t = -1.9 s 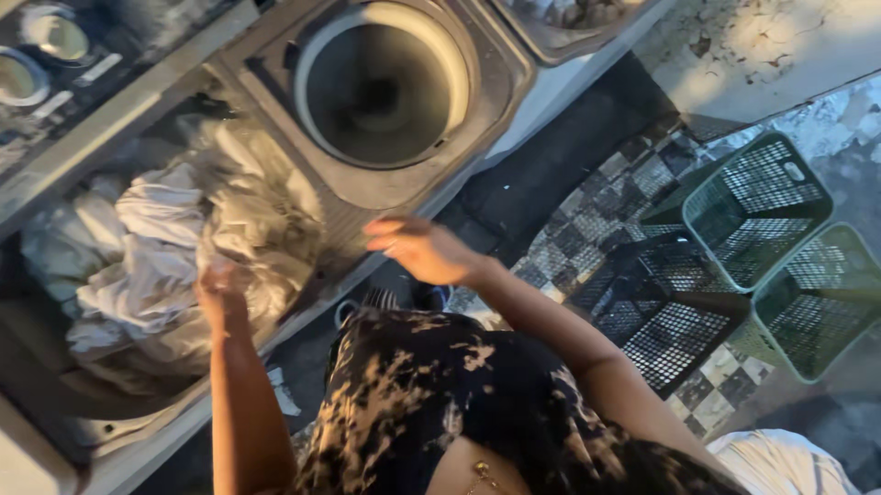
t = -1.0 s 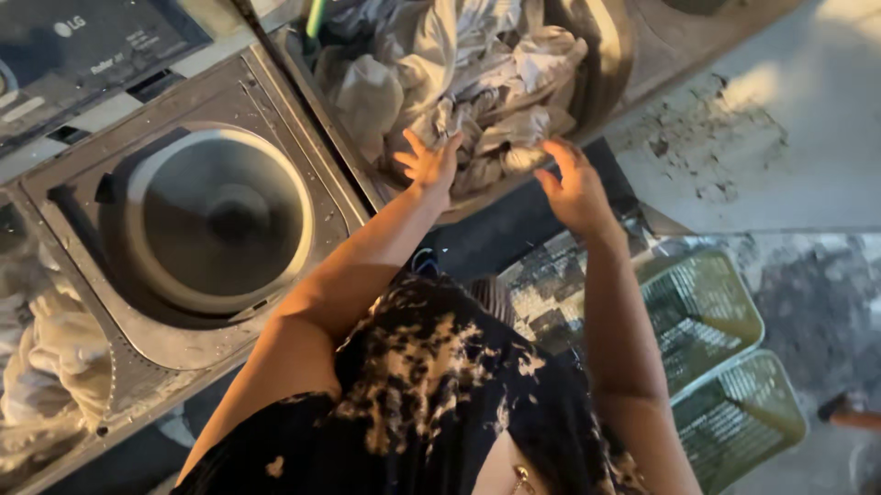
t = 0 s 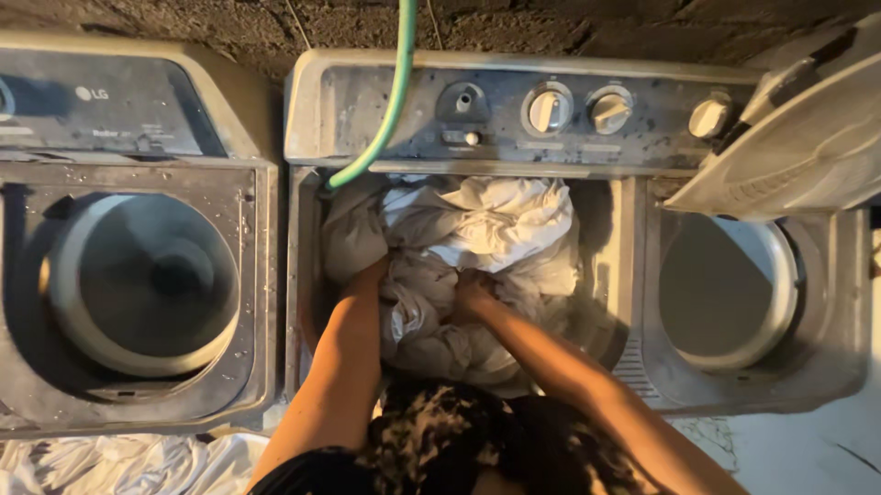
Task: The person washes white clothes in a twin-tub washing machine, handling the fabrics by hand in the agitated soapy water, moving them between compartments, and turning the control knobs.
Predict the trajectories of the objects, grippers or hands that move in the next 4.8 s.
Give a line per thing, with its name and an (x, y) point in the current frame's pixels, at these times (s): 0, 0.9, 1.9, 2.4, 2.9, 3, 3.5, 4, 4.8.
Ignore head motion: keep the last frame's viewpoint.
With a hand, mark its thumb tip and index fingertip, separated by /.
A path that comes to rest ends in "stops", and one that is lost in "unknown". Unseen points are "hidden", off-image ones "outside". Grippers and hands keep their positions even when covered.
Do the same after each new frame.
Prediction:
bundle of wet white clothes: (461, 261) (412, 226) (420, 260) (433, 258) (442, 259) (441, 260) (428, 252) (439, 258) (426, 240)
white wash timer knob: (548, 110) (548, 110) (548, 110) (548, 110) (548, 110) (548, 110) (548, 110) (548, 110) (532, 96)
left hand: (406, 225)/(358, 198) (374, 265)/(357, 219) (397, 240)/(383, 189) (410, 234)/(394, 176) (421, 318)/(403, 257) (419, 320)/(402, 264) (396, 286)/(384, 231) (398, 293)/(387, 245) (389, 279)/(361, 253)
right hand: (449, 322)/(441, 282) (401, 240)/(400, 210) (400, 231)/(407, 192) (453, 238)/(478, 192) (461, 296)/(465, 244) (457, 325)/(451, 268) (455, 302)/(458, 286) (455, 296)/(462, 301) (533, 75)/(531, 93)

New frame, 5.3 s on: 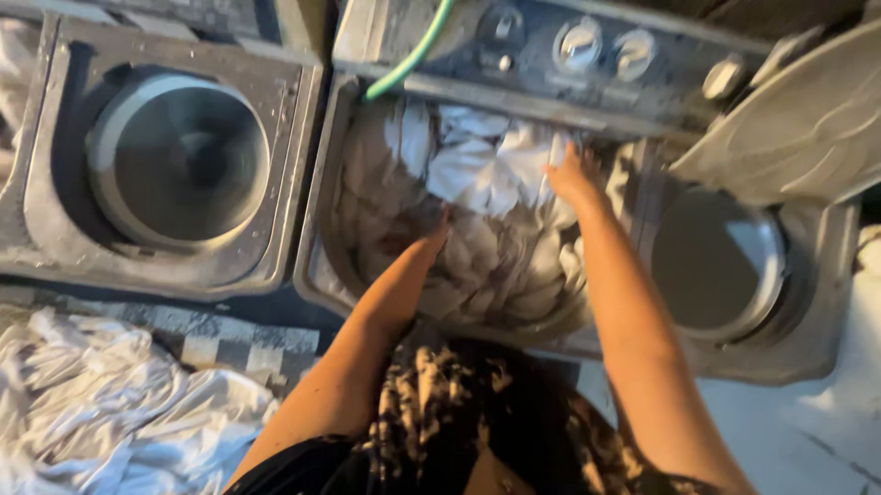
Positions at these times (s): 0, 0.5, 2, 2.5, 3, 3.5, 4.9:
bundle of wet white clothes: (468, 206) (493, 210) (470, 186) (458, 182) (464, 189) (445, 178) (439, 169)
left hand: (468, 205)/(444, 206) (442, 207)/(425, 212) (447, 213)/(424, 171) (443, 147)/(429, 144) (411, 147)/(400, 135) (372, 143)/(374, 102) (377, 179)/(380, 118)
right hand: (545, 166)/(571, 138) (539, 152)/(589, 129) (492, 231)/(509, 220) (510, 211)/(524, 209) (450, 222)/(500, 201) (482, 163)/(517, 143) (469, 192)/(509, 165)

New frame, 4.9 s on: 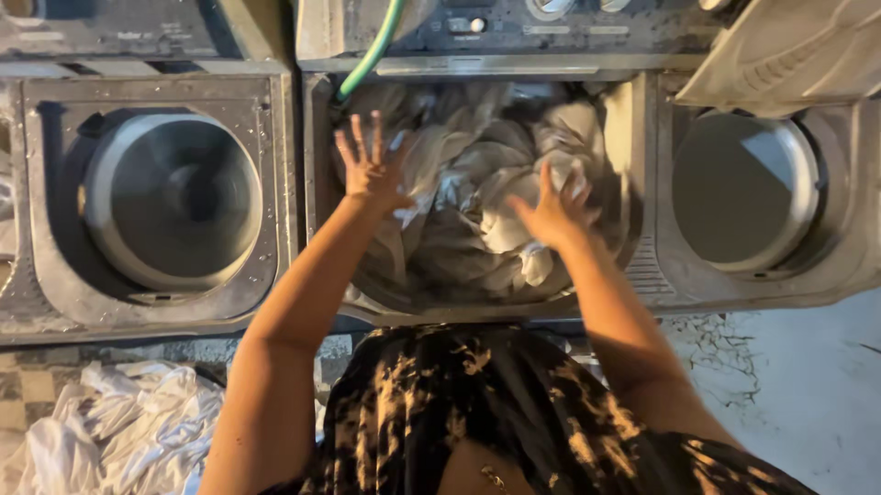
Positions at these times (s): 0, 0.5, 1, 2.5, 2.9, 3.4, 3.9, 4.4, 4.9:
bundle of wet white clothes: (475, 186) (472, 205) (488, 191) (484, 176) (502, 202) (498, 219) (470, 197) (480, 188) (503, 195)
left hand: (413, 207)/(405, 145) (451, 301)/(442, 274) (539, 284)/(538, 267) (480, 182)/(438, 160) (453, 162)/(436, 152) (433, 222)/(395, 200) (478, 204)/(473, 207) (434, 216)/(416, 196) (451, 210)/(419, 177)
right hand: (510, 204)/(549, 167) (472, 246)/(506, 221) (566, 194)/(571, 194) (513, 185)/(527, 171) (473, 258)/(490, 221) (520, 162)/(537, 128) (528, 202)/(534, 185) (471, 275)/(469, 269) (548, 186)/(546, 163)

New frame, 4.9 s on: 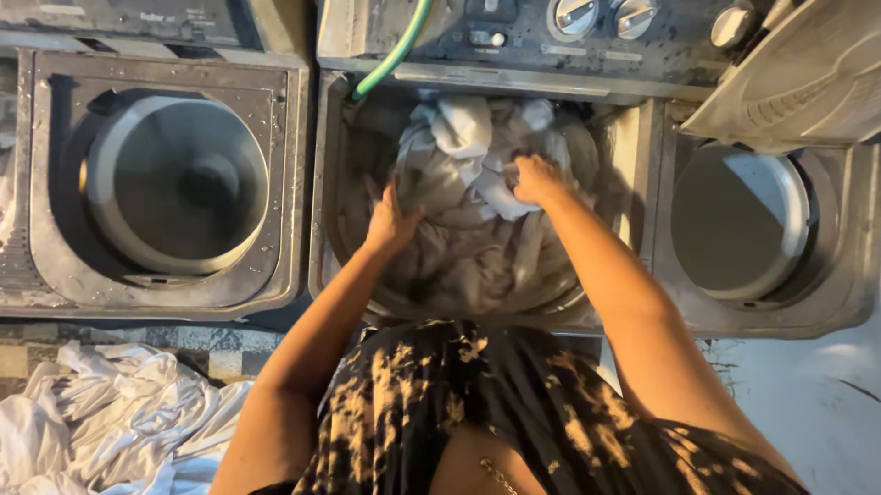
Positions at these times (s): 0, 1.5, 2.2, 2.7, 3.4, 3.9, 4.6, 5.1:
bundle of wet white clothes: (475, 193) (488, 201) (449, 194) (469, 189) (454, 201) (451, 194) (464, 197) (443, 197)
left hand: (422, 211)/(390, 179) (437, 194)/(419, 163) (452, 234)/(440, 249) (417, 190)/(393, 154) (452, 217)/(419, 209) (439, 209)/(414, 206) (380, 212)/(381, 190) (486, 295)/(487, 286)
right hand: (520, 182)/(516, 160) (499, 229)/(500, 224) (496, 182)/(512, 153) (461, 229)/(464, 226) (502, 236)/(510, 201) (501, 221)/(502, 206) (459, 209)/(460, 223) (465, 177)/(471, 179)

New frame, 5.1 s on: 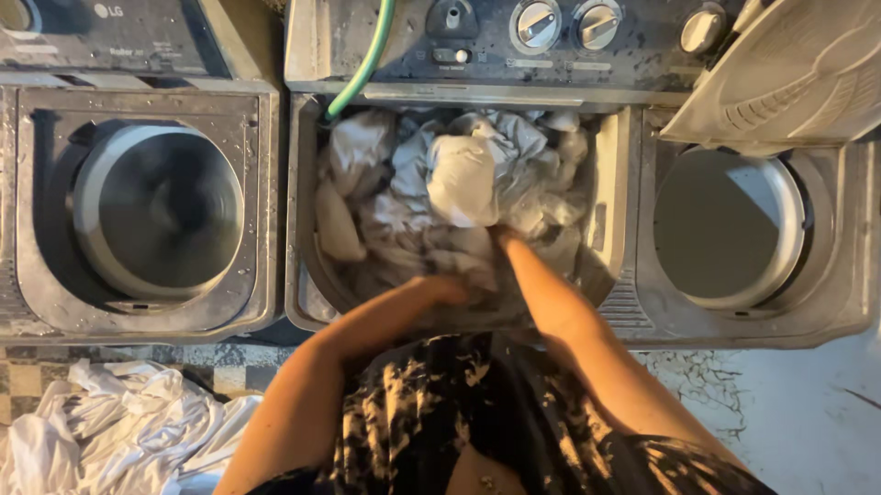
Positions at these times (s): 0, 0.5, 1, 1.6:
bundle of wet white clothes: (454, 199) (469, 216) (469, 216) (476, 220)
left hand: (485, 301)/(487, 292) (435, 195)/(430, 183) (420, 239)/(410, 223) (525, 327)/(519, 307)
right hand: (479, 182)/(484, 184) (506, 209)/(525, 206) (482, 228)/(520, 229) (506, 187)/(519, 160)

